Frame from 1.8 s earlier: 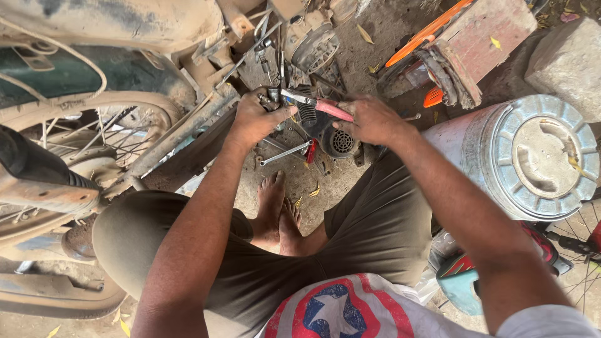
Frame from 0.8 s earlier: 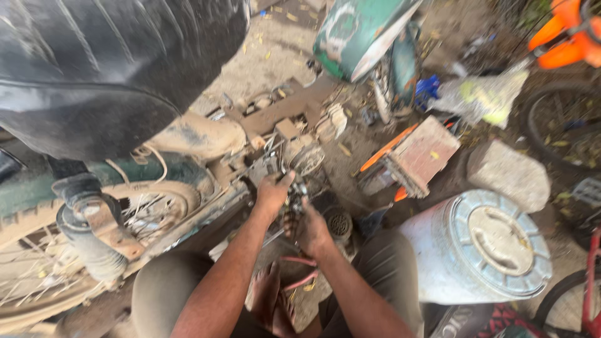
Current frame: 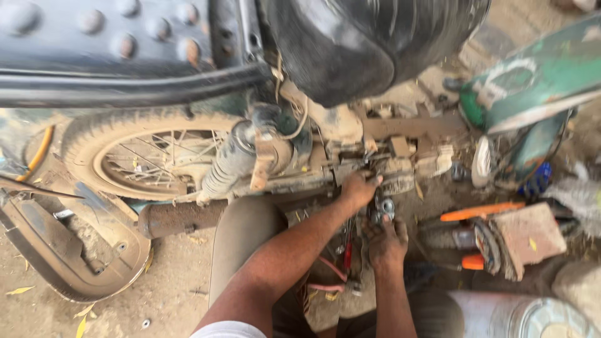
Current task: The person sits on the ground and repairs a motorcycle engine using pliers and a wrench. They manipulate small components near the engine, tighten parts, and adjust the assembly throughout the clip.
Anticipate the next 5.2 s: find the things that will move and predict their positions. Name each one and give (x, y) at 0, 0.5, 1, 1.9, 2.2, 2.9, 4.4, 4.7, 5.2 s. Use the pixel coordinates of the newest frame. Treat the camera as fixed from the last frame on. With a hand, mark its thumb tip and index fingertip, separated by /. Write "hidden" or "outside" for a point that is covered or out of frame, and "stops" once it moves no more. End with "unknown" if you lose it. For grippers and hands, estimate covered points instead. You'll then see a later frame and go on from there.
metal carburetor: (382, 208) (376, 217) (377, 218) (366, 217) (368, 218) (378, 215) (379, 215) (369, 219) (369, 221)
left hand: (386, 174)/(374, 171) (381, 183)/(376, 191) (376, 184)/(369, 191) (378, 184)/(372, 190) (381, 182)/(375, 192) (382, 181)/(381, 188) (384, 179)/(384, 188) (383, 183)/(379, 190) (383, 182)/(379, 192)
right hand: (385, 218)/(390, 215) (399, 224)/(376, 217) (376, 227)/(395, 226) (356, 229)/(380, 224) (392, 222)/(358, 217) (404, 235)/(377, 225) (402, 227)/(376, 217) (369, 224)/(378, 210) (375, 225)/(370, 220)

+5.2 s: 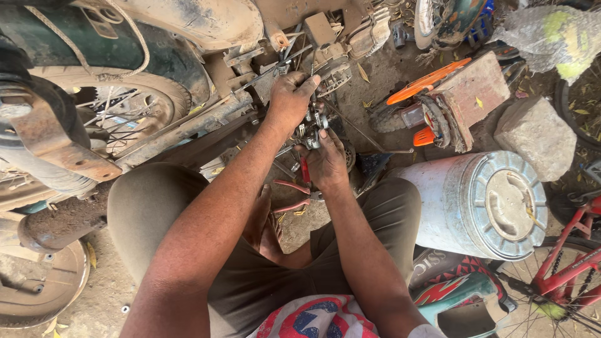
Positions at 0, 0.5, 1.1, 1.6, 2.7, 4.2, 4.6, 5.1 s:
metal carburetor: (314, 130) (315, 134) (317, 132) (314, 138) (332, 149) (520, 214) (499, 211) (506, 206)
left hand: (317, 79)/(316, 92) (317, 88)/(319, 96) (319, 86)/(316, 98) (316, 88)/(314, 99) (304, 81)/(307, 88) (265, 86)/(260, 78) (254, 87)/(247, 75) (249, 105)/(243, 86)
right hand: (321, 132)/(315, 127) (322, 139)/(320, 133) (322, 136)/(325, 132) (327, 137)/(317, 135) (349, 142)/(337, 143) (492, 205)/(524, 214) (467, 211)/(515, 207) (489, 225)/(506, 227)

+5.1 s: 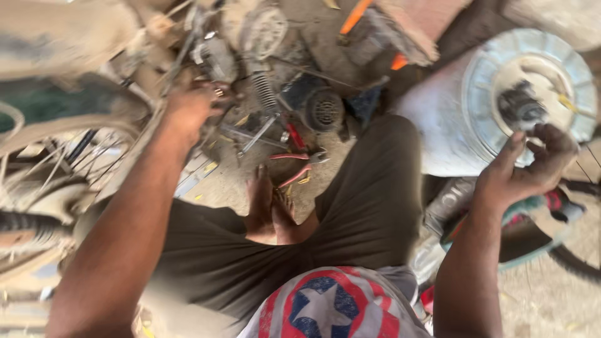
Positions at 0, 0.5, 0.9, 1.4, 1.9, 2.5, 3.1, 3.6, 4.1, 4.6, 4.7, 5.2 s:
black cable with brass tip: (219, 92) (241, 79) (247, 83) (249, 86) (247, 83) (253, 87) (252, 82) (252, 82) (249, 81) (246, 83) (246, 83) (250, 81)
left hand: (209, 93)/(199, 74) (237, 68)/(239, 71) (242, 67)/(244, 71) (237, 63)/(241, 72) (234, 62)/(238, 76) (247, 75)/(241, 69) (254, 91)/(236, 67) (254, 90)/(240, 69) (233, 70)/(234, 64) (233, 71)/(235, 72) (234, 69)/(234, 73) (245, 73)/(243, 75)
right hand: (513, 132)/(536, 127) (263, 104)/(268, 93) (248, 88)/(246, 96) (247, 92)/(245, 92) (250, 92)/(249, 91) (252, 92)/(251, 90) (258, 90)/(254, 90) (258, 88)/(253, 86) (259, 86)/(256, 86) (256, 90)/(254, 88) stops

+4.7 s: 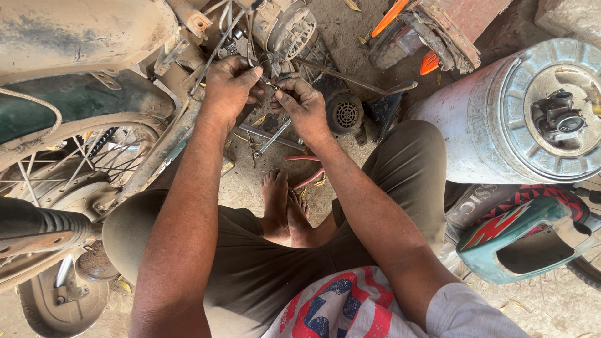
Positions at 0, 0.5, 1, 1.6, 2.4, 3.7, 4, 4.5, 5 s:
black cable with brass tip: (269, 84) (273, 81) (269, 81) (270, 84) (272, 85) (279, 86) (283, 87) (283, 82) (295, 78)
left hand: (258, 69)/(257, 73) (269, 73)/(267, 75) (263, 65)/(263, 76) (262, 63)/(263, 73) (264, 64)/(264, 74) (276, 95)/(276, 77) (283, 95)/(279, 74) (282, 93)/(274, 68) (294, 90)/(293, 66)
right hand: (278, 92)/(276, 89) (276, 89)/(275, 88) (274, 91)/(274, 91) (276, 95)/(278, 90) (283, 83)/(276, 89) (281, 90)/(280, 92) (281, 86)/(281, 89) (286, 81)/(282, 84) (300, 75)/(295, 84)

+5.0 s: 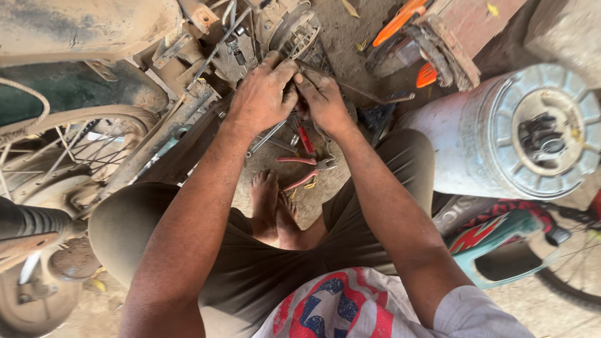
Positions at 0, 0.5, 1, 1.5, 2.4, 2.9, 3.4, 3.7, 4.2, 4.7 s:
black cable with brass tip: (293, 80) (346, 113) (346, 126) (319, 131) (339, 112) (328, 111) (325, 113) (322, 114) (282, 75) (312, 92)
left hand: (291, 91)/(291, 67) (348, 130)/(351, 92) (337, 151)/(341, 119) (315, 153)/(312, 124) (336, 130)/(340, 102) (324, 130)/(322, 109) (319, 130)/(319, 106) (318, 132)/(316, 108) (282, 81)/(280, 86) (306, 97)/(309, 87)
right hand: (299, 77)/(292, 86) (357, 115)/(346, 126) (350, 129)/(336, 134) (322, 128)/(317, 145) (343, 104)/(331, 110) (331, 109)/(323, 115) (327, 108)/(317, 117) (329, 109)/(321, 106) (330, 114)/(331, 124) (316, 121)/(325, 135)

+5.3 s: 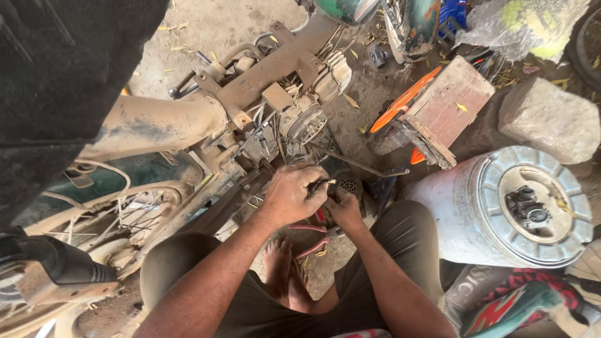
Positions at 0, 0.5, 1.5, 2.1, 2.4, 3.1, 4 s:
black cable with brass tip: (328, 182) (325, 185) (332, 188) (329, 189) (329, 190) (331, 191) (312, 163)
left hand: (324, 188)/(323, 180) (322, 192)/(314, 186) (328, 203)/(323, 190) (325, 199)/(321, 182) (325, 200)/(323, 186) (325, 201)/(322, 191) (307, 170)/(304, 164)
right hand: (324, 197)/(327, 199) (330, 192)/(331, 198) (336, 186)/(327, 195) (339, 185)/(336, 199) (335, 187)/(331, 198) (334, 190)/(327, 196) (299, 202)/(316, 176)

